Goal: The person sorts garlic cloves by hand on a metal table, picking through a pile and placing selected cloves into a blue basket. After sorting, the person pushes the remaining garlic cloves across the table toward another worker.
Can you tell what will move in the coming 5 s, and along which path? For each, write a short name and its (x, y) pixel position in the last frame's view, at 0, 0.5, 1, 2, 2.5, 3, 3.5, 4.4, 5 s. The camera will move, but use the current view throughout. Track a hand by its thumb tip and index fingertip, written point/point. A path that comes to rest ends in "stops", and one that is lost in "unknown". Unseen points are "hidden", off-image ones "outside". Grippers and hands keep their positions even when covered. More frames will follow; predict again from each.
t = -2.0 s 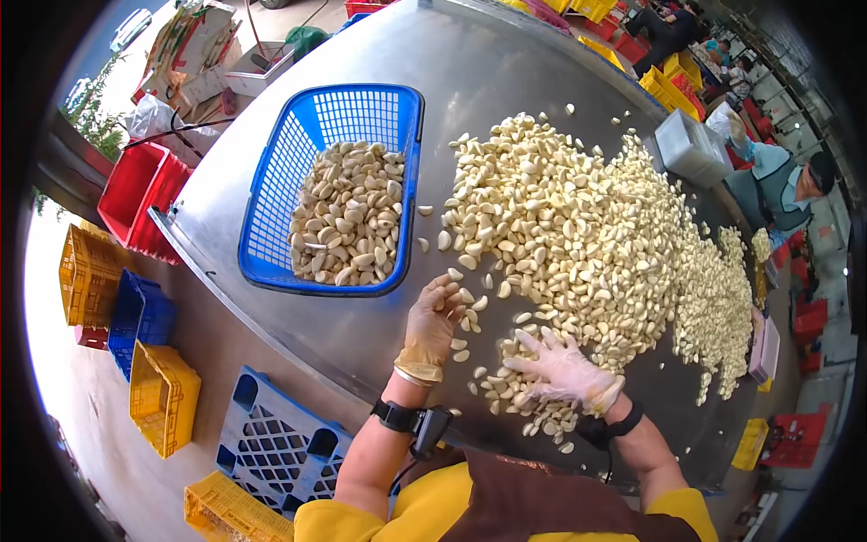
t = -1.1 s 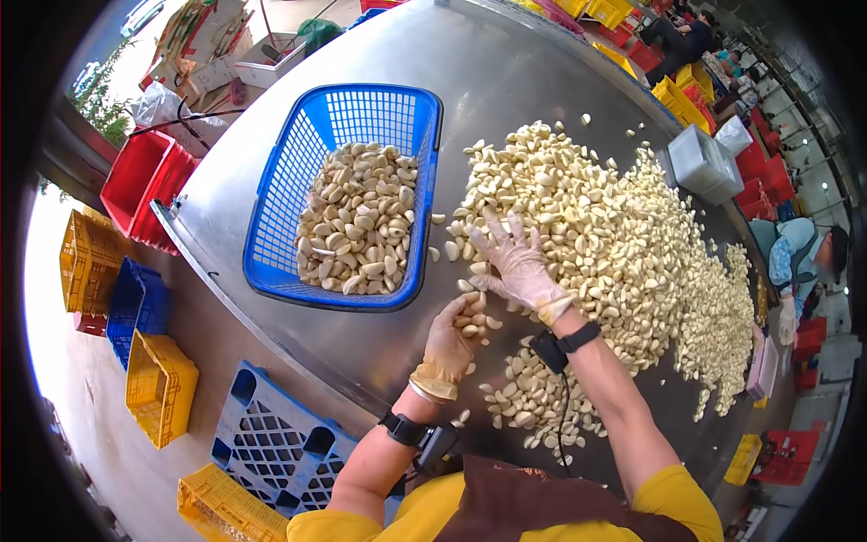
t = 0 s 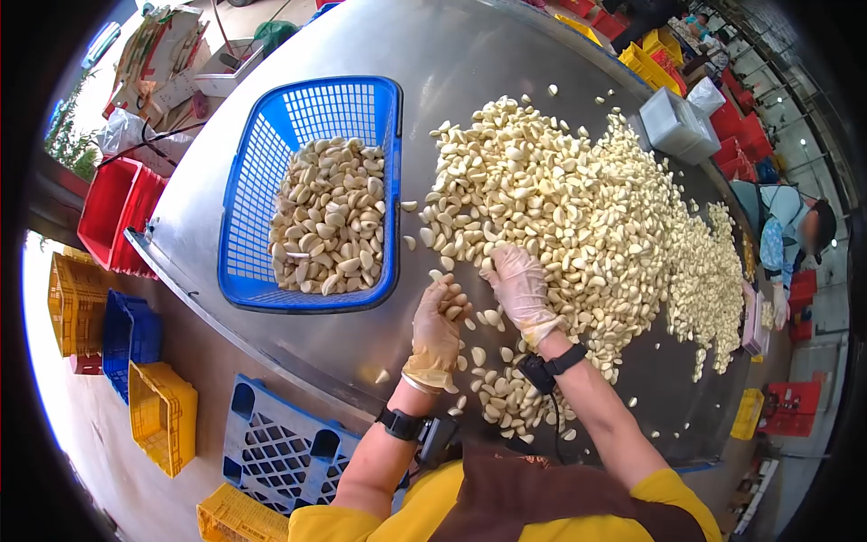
handful of peeled garlic cloves: (454, 301) (445, 300) (482, 314) (484, 310) (493, 319) (495, 317) (447, 293) (452, 293) (459, 292)
pile of large peeled garlic cloves: (555, 228) (554, 228) (566, 230) (573, 236) (574, 233) (575, 234) (561, 235) (571, 229) (564, 227)
left hand: (439, 284)/(446, 275) (434, 279)/(439, 270) (475, 293)/(490, 291) (483, 292)/(490, 282) (486, 294)/(500, 298) (487, 292)/(506, 297) (432, 276)/(440, 266) (441, 276)/(449, 270) (448, 277)/(458, 270)
right hand: (494, 270)/(496, 257) (499, 273)/(498, 264) (513, 270)/(517, 265) (547, 324)/(549, 296) (548, 265)/(559, 274) (480, 228)/(481, 194) (493, 361)/(481, 312) (456, 166)/(462, 129) (448, 131)/(451, 130)

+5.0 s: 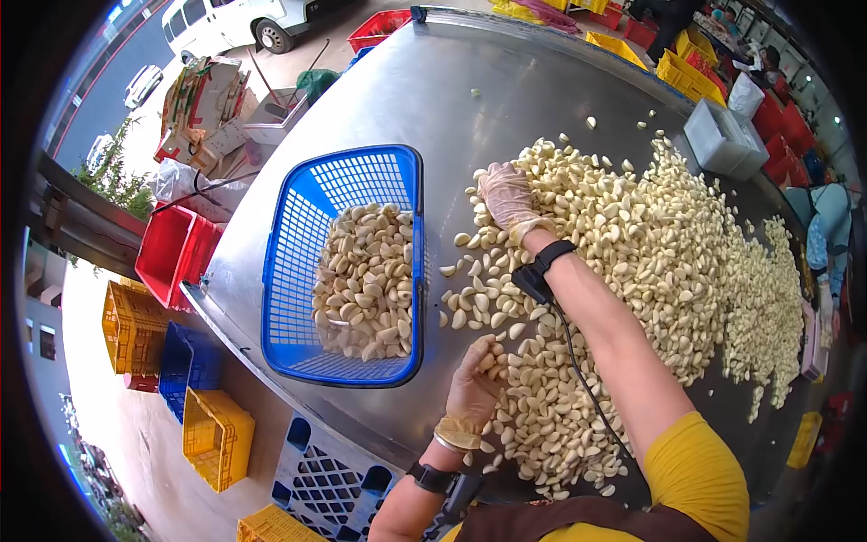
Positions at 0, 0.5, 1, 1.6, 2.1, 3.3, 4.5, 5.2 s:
handful of peeled garlic cloves: (492, 362) (492, 359) (499, 367) (520, 378) (504, 375) hidden hidden hidden
pile of large peeled garlic cloves: (607, 282) (605, 276) (594, 279) (597, 291) (597, 291) (599, 287) (616, 334) (628, 355)
left hand: (480, 348)/(492, 339) (475, 348)/(488, 327) (488, 352)/(498, 335) (524, 364)/(537, 361) (496, 350)/(511, 360) (375, 328)/(366, 317) (521, 431)/(537, 391) (556, 471)/(566, 463)
right hand: (483, 187)/(486, 185) (499, 290)/(491, 277) (548, 209)/(545, 196) (543, 373)/(534, 352) (517, 359)/(509, 344) (521, 319)/(521, 273) (624, 432)/(635, 404) (591, 421)/(597, 415)

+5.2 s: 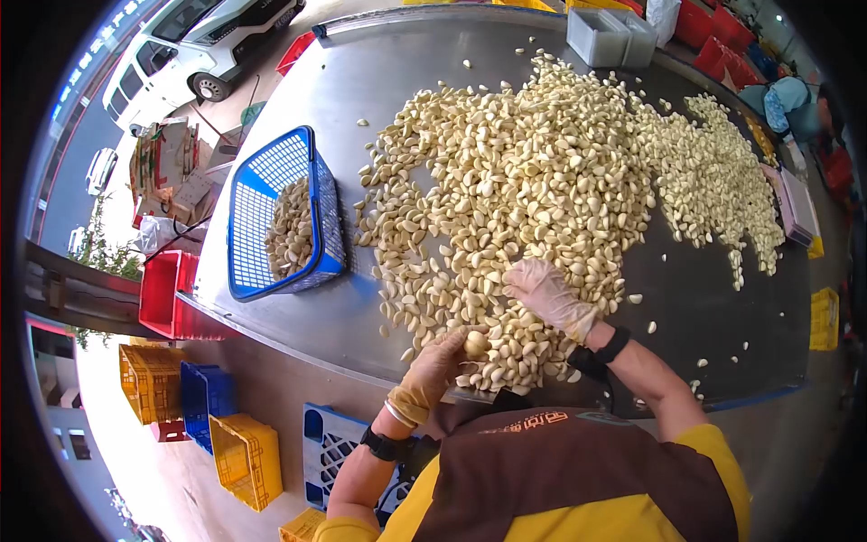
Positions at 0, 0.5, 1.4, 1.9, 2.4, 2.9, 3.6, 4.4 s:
handful of peeled garlic cloves: (474, 344) (487, 351) hidden hidden hidden (425, 271) (466, 311) (520, 364)
pile of large peeled garlic cloves: (504, 211) (521, 230) (486, 221) (500, 214) (493, 216) (498, 215) (523, 217) (519, 219)
left hand: (464, 331)/(484, 330) (470, 351)/(483, 340) (410, 280)/(408, 272) (426, 274)/(413, 265) (421, 269)/(415, 264) (429, 280)/(435, 275) (560, 342)/(560, 335) (522, 343)/(534, 358)
right hand: (505, 290)/(511, 283) (513, 347)/(500, 336) (498, 379)/(472, 362) (495, 381)/(470, 372) (566, 288)/(552, 291) (553, 330)/(547, 325) (582, 378)/(576, 374) (571, 358)/(558, 358)

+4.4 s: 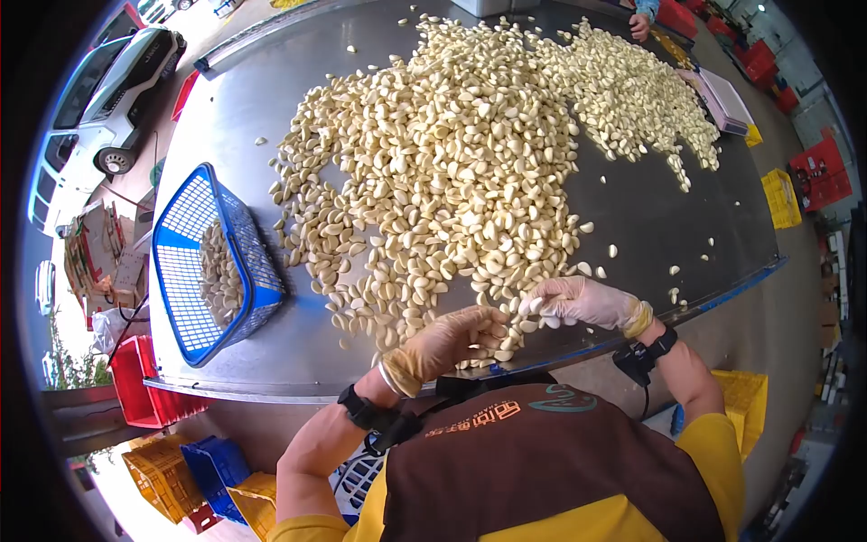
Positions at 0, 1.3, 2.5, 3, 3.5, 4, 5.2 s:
handful of peeled garlic cloves: (490, 332) hidden hidden (384, 295) hidden hidden hidden
pile of large peeled garlic cloves: (440, 183) (423, 176) (425, 169) (419, 176) (420, 170) (420, 168) (442, 130)
left hand: (485, 309)/(503, 320) (416, 238)/(417, 222) (404, 212)/(401, 206) (378, 276)/(390, 269) (410, 282)/(423, 260) (385, 198)/(393, 192) (432, 254)/(430, 258)
right hand: (541, 309)/(527, 312) (456, 202)/(456, 200) (468, 230)/(466, 220) (420, 247)/(424, 244) (455, 253)/(447, 240) (439, 210)/(433, 193) (462, 237)/(450, 238)

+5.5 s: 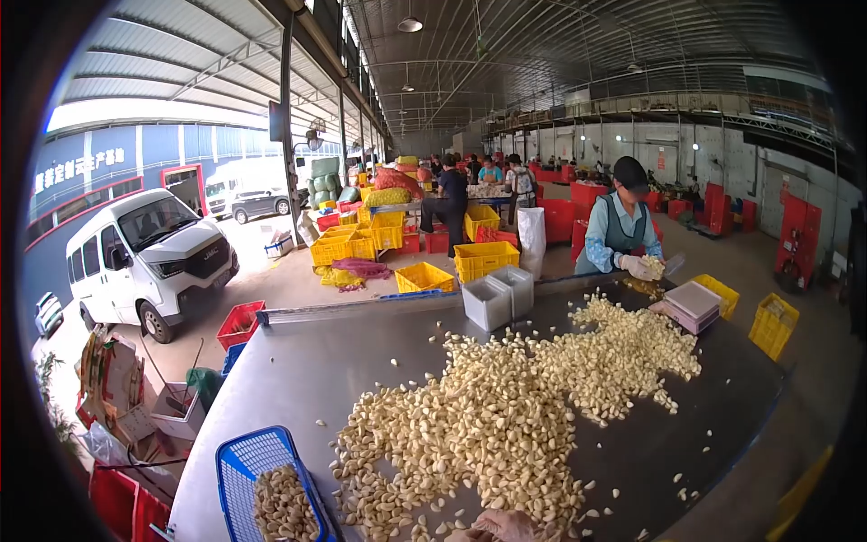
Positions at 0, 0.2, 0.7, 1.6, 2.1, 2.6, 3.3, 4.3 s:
handful of peeled garlic cloves: hidden hidden (426, 540) hidden hidden (380, 511) stops
pile of large peeled garlic cloves: (471, 431) (471, 431) (471, 431) (452, 463) (444, 460) (434, 460) (434, 466) (408, 468)
left hand: (486, 534)/(486, 536) (486, 538)/(486, 539) (422, 531)/(432, 531) (438, 533)/(430, 509) (380, 491)/(380, 484) (370, 503)/(379, 499) (361, 499)/(368, 496) (367, 494)/(383, 498)
right hand: (482, 525)/(479, 522) (486, 527)/(483, 522) (445, 538)/(439, 516) (400, 468)/(395, 463) (404, 468)/(401, 465) (398, 461)/(397, 459) (386, 471)/(386, 469) (393, 494)/(392, 489)

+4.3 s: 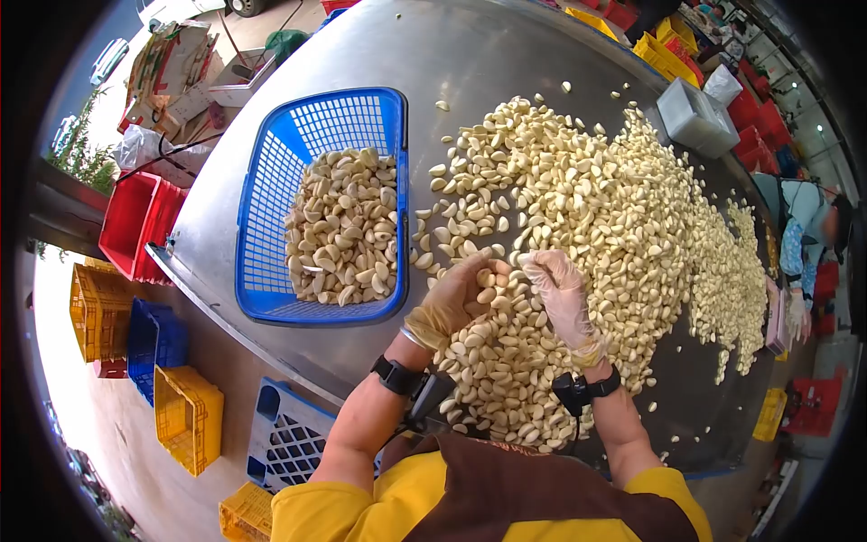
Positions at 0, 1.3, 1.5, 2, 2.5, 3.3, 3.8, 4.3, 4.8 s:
handful of peeled garlic cloves: (486, 286) (513, 302) (540, 332) (548, 344) (526, 316) (463, 262) (479, 259) (512, 277) (531, 306)
pile of large peeled garlic cloves: (569, 251) (567, 254) (574, 255) (574, 255) (574, 255) (569, 236) (573, 239) (590, 240) (590, 240)
left hand: (483, 251)/(503, 269) (514, 281)/(526, 284) (550, 329)/(552, 329) (563, 348)/(556, 347) (539, 321)/(534, 313) (458, 238)/(468, 236) (479, 245)/(490, 240) (517, 267)/(529, 276) (542, 299)/(543, 320)
right hand: (524, 274)/(526, 264) (548, 343)/(551, 328) (560, 339)/(565, 324) (570, 351)/(566, 335) (555, 306)/(544, 286) (512, 187)/(506, 173) (537, 156)/(538, 155) (525, 271)/(523, 255) (551, 294)/(543, 287)

